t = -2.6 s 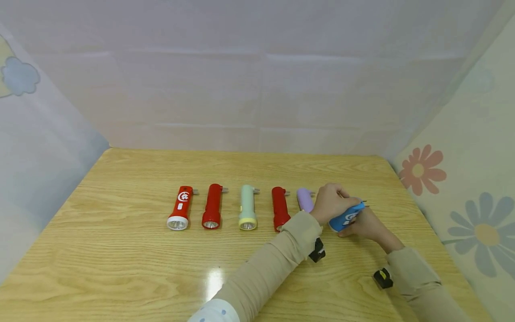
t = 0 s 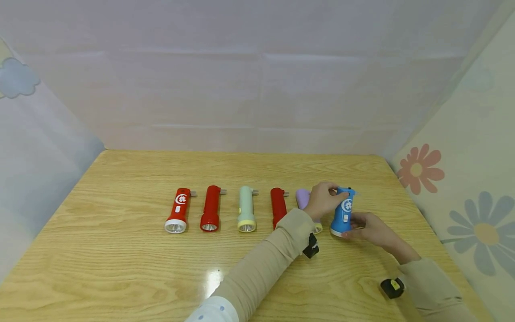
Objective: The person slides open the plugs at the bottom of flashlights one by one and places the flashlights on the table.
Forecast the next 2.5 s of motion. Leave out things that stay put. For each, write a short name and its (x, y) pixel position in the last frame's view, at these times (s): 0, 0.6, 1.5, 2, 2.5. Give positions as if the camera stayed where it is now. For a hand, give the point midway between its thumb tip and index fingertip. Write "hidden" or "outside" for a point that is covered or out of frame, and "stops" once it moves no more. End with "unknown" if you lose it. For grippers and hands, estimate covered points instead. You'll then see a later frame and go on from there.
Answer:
left hand: (351, 191) (345, 193) (339, 202) (339, 215) (346, 206)
right hand: (348, 226) (349, 221) (350, 217) stops

